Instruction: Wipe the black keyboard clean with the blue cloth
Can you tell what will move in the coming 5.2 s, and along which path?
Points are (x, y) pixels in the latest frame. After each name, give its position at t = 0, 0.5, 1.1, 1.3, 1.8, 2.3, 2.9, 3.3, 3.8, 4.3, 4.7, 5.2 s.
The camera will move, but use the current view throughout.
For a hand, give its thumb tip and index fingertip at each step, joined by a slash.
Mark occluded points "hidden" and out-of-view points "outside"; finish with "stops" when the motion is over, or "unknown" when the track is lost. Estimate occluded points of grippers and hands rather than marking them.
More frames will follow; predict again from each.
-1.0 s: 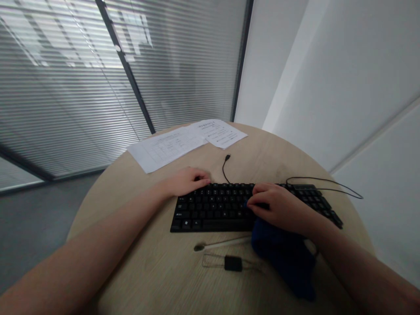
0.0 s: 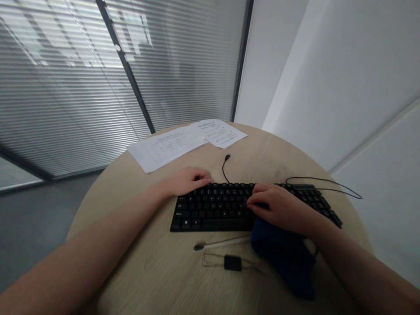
blue cloth: (283, 251) (284, 251) (284, 250) (284, 250) (283, 250) (284, 250) (284, 250) (284, 249) (283, 240) (283, 246) stops
right hand: (253, 207)/(248, 210) (253, 207)/(249, 211) (253, 206)/(248, 210) (252, 206)/(248, 210) (253, 207)/(249, 211) (254, 206)/(250, 211) (252, 205)/(250, 209) (254, 203)/(250, 208) (270, 194)/(263, 195) (262, 207)/(257, 211) (260, 206)/(256, 211) (260, 203)/(255, 207)

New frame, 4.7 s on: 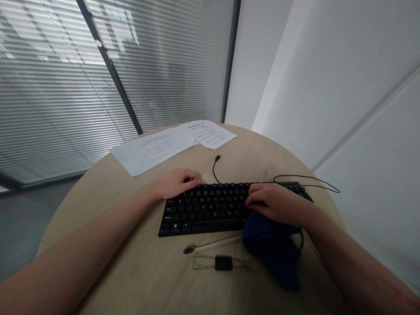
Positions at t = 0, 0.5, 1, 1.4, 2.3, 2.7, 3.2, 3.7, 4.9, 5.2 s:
right hand: (249, 205)/(246, 210) (250, 202)/(245, 206) (248, 203)/(245, 208) (257, 198)/(254, 202) (255, 204)/(251, 211) (254, 204)/(251, 210) (254, 203)/(250, 209) (254, 205)/(251, 211) (255, 202)/(251, 208) (259, 200)/(256, 206)

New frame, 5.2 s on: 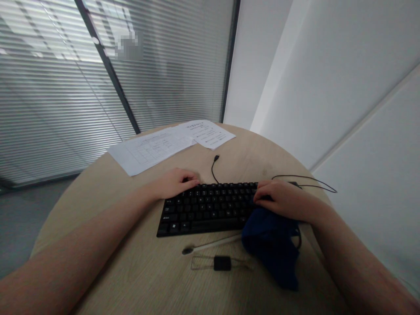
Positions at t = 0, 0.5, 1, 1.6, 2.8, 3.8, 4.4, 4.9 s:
blue cloth: (272, 240) (272, 240) (275, 237) (273, 240) (284, 233) (301, 263) (302, 261) (304, 256)
right hand: (258, 201)/(255, 207) (260, 203)/(256, 208) (273, 202)/(270, 207) (262, 203)/(259, 207) (314, 182)/(311, 184) (275, 205)/(270, 206) (281, 200)/(277, 204) (302, 190)/(297, 192)

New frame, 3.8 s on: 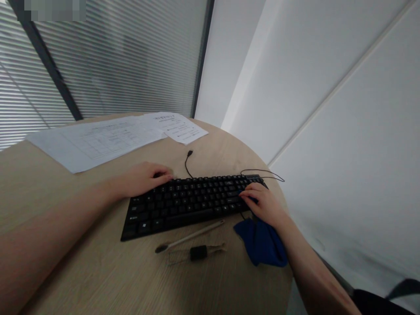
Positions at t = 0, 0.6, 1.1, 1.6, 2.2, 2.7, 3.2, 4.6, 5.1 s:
right hand: (244, 195)/(239, 197) (248, 191)/(245, 195) (263, 182)/(259, 184) (258, 189)/(254, 190) (259, 190)/(255, 191) (265, 188)/(261, 189) (263, 189)/(258, 190) (267, 185)/(264, 186) (267, 185)/(263, 187)

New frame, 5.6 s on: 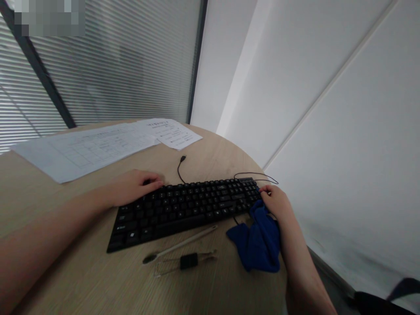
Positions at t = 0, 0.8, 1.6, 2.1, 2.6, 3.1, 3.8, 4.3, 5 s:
blue cloth: (259, 240) (257, 242) (219, 252) (213, 246) (219, 227) (220, 220) (225, 219) (223, 219) (211, 240)
right hand: (264, 193)/(259, 192) (247, 194)/(241, 196) (156, 216)/(147, 228) (138, 234)/(135, 231) (144, 231)/(140, 235) (129, 236)/(127, 240) (134, 233)/(131, 237) (128, 237)/(120, 240) (157, 219)/(148, 224)

